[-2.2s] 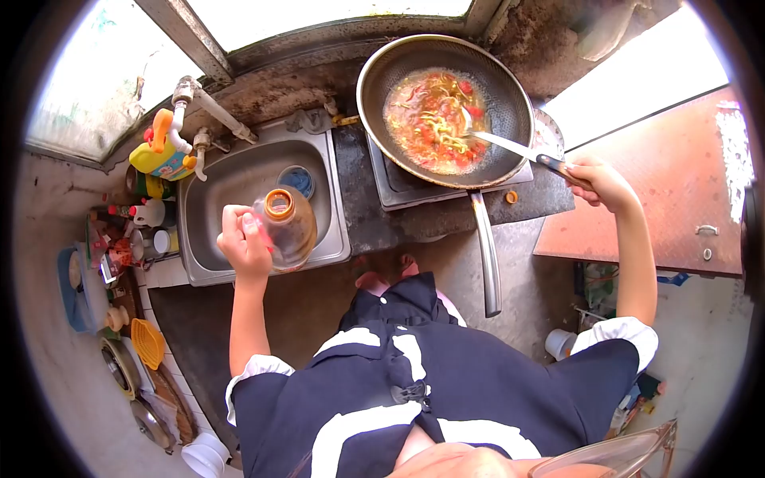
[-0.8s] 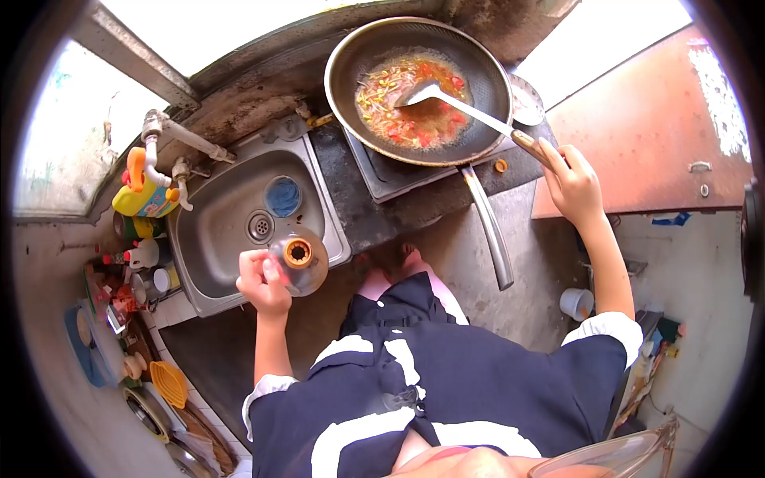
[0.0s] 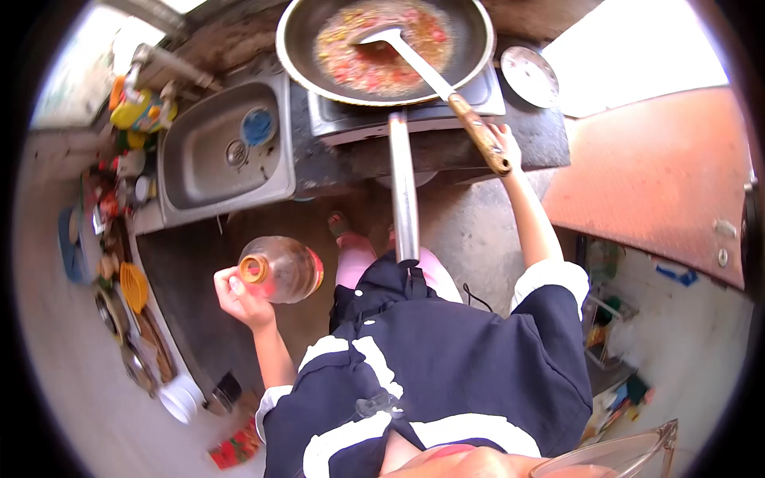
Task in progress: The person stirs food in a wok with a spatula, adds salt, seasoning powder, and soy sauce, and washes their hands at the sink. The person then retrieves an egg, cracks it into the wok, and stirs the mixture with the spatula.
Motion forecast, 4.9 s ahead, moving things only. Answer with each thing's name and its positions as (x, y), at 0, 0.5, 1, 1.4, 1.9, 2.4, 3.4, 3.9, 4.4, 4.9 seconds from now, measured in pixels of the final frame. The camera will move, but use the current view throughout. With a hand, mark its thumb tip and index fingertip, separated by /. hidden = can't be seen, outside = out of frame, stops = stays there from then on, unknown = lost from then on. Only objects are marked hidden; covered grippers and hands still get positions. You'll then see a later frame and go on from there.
round clear bottle with red handle: (281, 270) (227, 299) (166, 325) (139, 296) (106, 257) (74, 230) (82, 154) (107, 148) stops
orange bottle cap: hidden hidden (149, 329) (117, 299) (91, 258) (68, 227) (75, 135) (99, 132) (101, 142) (95, 145)
left hand: (233, 277)/(242, 273) (198, 313)/(200, 308) (150, 330)/(151, 332) (126, 299)/(125, 301) (96, 256)/(94, 256) (64, 229)/(65, 229) (70, 148)/(73, 151) (94, 141)/(96, 144) (97, 149)/(102, 151) (86, 161)/(88, 157)
right hand: (485, 137)/(487, 128) (428, 227)/(427, 215) (152, 339)/(140, 330) (119, 300)/(110, 300) (90, 263)/(88, 248) (61, 247)/(61, 218) (79, 228)/(88, 202) (83, 226)/(92, 203) (96, 213)/(95, 199) (102, 205)/(101, 194)

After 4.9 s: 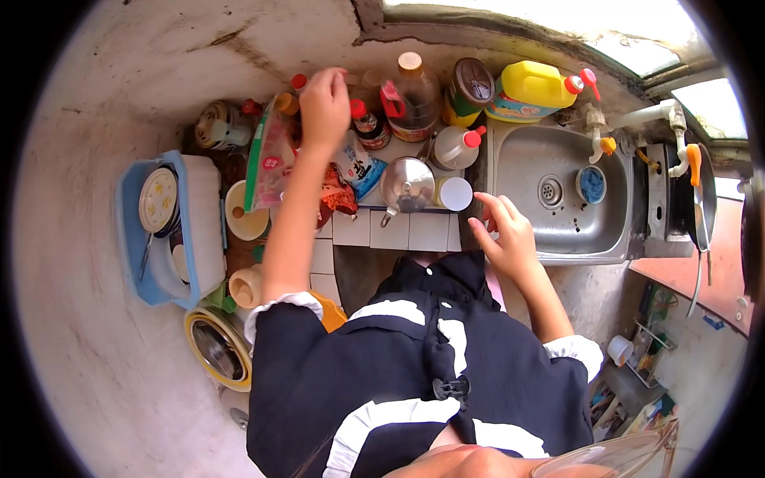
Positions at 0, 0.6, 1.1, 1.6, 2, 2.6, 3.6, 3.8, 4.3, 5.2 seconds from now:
rectangular translucent jug of dark sauce: (362, 86) (359, 86) (333, 68) (542, 309) (643, 373) (690, 360) (724, 308) (723, 308) (723, 315) (726, 315)
cream jug cap: hidden (378, 76) (361, 17) (632, 316) (670, 389) (698, 371) (736, 313) (733, 311) (735, 319) (738, 318)
left hand: (344, 78)/(345, 73) (347, 83)/(351, 72) (319, 41)/(305, 33) (555, 301)/(567, 270) (650, 375)/(659, 365) (690, 366)/(697, 358) (724, 317)/(729, 308) (723, 318)/(727, 310) (723, 323)/(727, 316) (726, 325)/(730, 318)
right hand: (474, 222)/(479, 198) (474, 247)/(481, 223) (472, 253)/(477, 228) (590, 293)/(609, 270) (652, 375)/(666, 367) (687, 368)/(692, 363) (722, 317)/(731, 301) (723, 314)/(728, 304) (728, 306)/(731, 316) (730, 316)/(735, 312)

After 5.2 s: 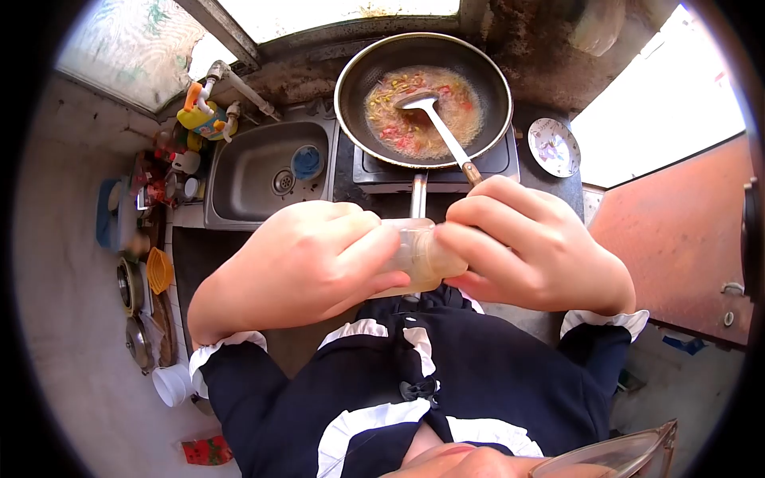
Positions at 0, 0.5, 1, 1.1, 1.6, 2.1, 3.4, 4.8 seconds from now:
metal spatula with wooden handle: (447, 135) (447, 135) (447, 135) (447, 135) (447, 135) (431, 143) (483, 112) (489, 119)
rectangular translucent jug of dark sauce: (404, 256) (323, 299) (264, 256) (267, 233) (276, 168) (276, 140) (296, 109) (303, 107)
cream jug cap: (447, 251) (619, 184) (525, 210) (520, 207) hidden hidden (513, 211) (513, 211)
left hand: (391, 289)/(375, 253) (333, 372)/(291, 319) (257, 315)/(232, 253) (261, 282)/(238, 226) (285, 145)/(267, 136) (297, 106)/(278, 101) (348, 81)/(330, 70) (359, 86)/(344, 76)
right hand: (461, 267)/(466, 241) (601, 192)/(632, 163) (523, 214)/(535, 206) (517, 212)/(530, 205) (490, 207)/(512, 172) (452, 212)/(444, 192) (585, 120)/(571, 114) (578, 123)/(579, 127)

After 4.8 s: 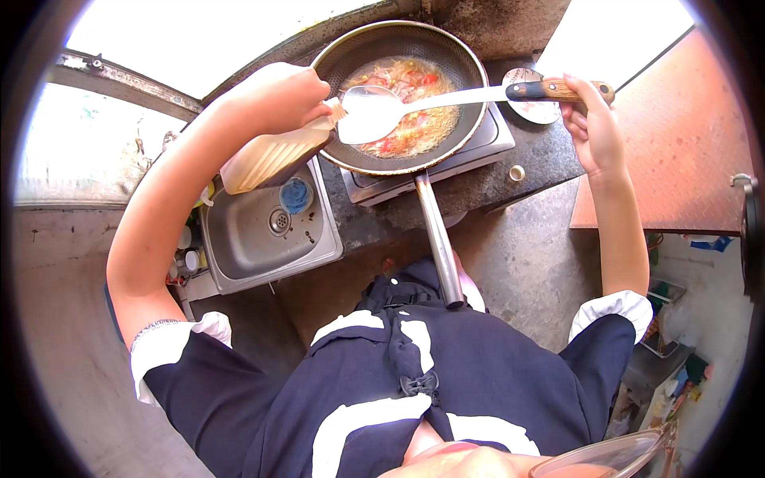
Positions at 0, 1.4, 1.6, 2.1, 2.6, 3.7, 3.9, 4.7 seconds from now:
metal spatula with wooden handle: (472, 97) (472, 94) (477, 87) (471, 96) (477, 86) (436, 104) (425, 136) (434, 128)
rectangular translucent jug of dark sauce: (275, 153) (246, 192) (247, 216) (252, 230) (258, 236) (255, 255) (263, 262) (389, 318)
left hand: (325, 109)/(305, 104) (231, 161)/(215, 166) (229, 190)/(217, 192) (238, 209)/(225, 209) (246, 218)/(233, 217) (246, 244)/(234, 243) (262, 263)/(248, 258) (383, 324)/(371, 316)
right hand: (568, 77)/(568, 79) (544, 76)/(544, 80) (545, 73)/(546, 76) (543, 70)/(543, 71) (549, 60)/(544, 61) (486, 116)/(487, 99) (464, 205)/(449, 173) (523, 186)/(524, 168)

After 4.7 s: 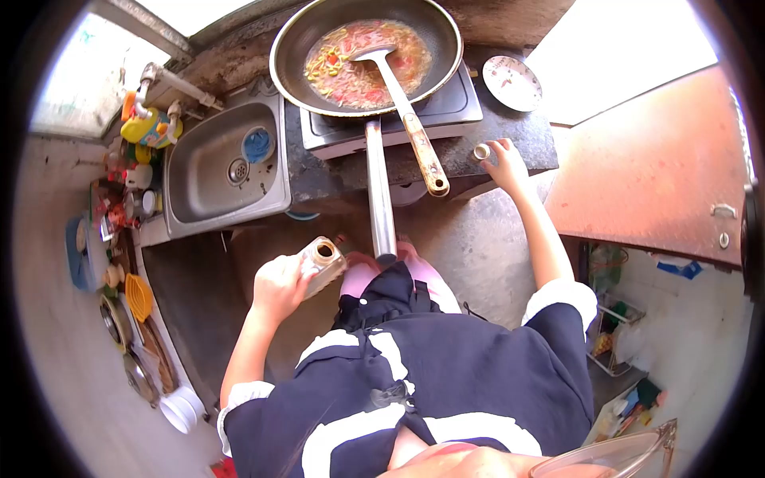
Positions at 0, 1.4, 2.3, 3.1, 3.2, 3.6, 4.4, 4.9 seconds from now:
rectangular translucent jug of dark sauce: (318, 268) (147, 335) (91, 245) (83, 229) (83, 230) (84, 232) (84, 232) (74, 225)
cream jug cap: (480, 152) (153, 320) (97, 237) (91, 227) (92, 229) (97, 230) (96, 230) (82, 217)
left hand: (311, 273)/(300, 262) (151, 339)/(146, 342) (94, 252)/(90, 251) (85, 238)/(81, 235) (85, 239)/(82, 236) (86, 241)/(82, 239) (86, 239)/(81, 237) (73, 230)/(72, 226)
right hand: (486, 162)/(489, 144) (148, 331)/(134, 324) (90, 241)/(85, 235) (85, 228)/(80, 222) (87, 226)/(81, 226) (87, 236)/(91, 227) (90, 234)/(85, 226) (83, 232)/(82, 211)

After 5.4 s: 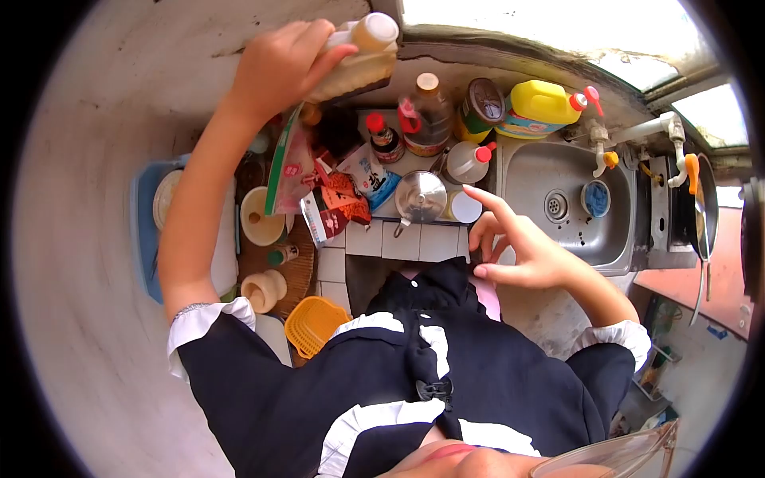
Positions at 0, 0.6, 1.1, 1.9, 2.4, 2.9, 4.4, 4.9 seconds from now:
rectangular translucent jug of dark sauce: (353, 66) (370, 85) (376, 97) hidden hidden hidden hidden hidden
cream jug cap: (378, 31) (388, 67) (392, 90) hidden hidden hidden hidden hidden
long orange faucet lever: (692, 171) (692, 171) (692, 171) (687, 166) (684, 163) (652, 139) (652, 139) hidden
left hand: (345, 51)/(328, 36) (369, 77)/(353, 64) (370, 93)/(362, 85) (468, 132)/(465, 115) (629, 232)/(626, 215) (624, 171)/(623, 172) (632, 212)/(645, 209) (581, 228)/(575, 235)
right hand: (482, 272)/(468, 188) (496, 298)/(493, 221) (503, 308)/(510, 241) (699, 177)/(707, 169) (709, 190)/(708, 171) (640, 179)/(628, 164) (653, 227)/(643, 212) (640, 229)/(623, 229)

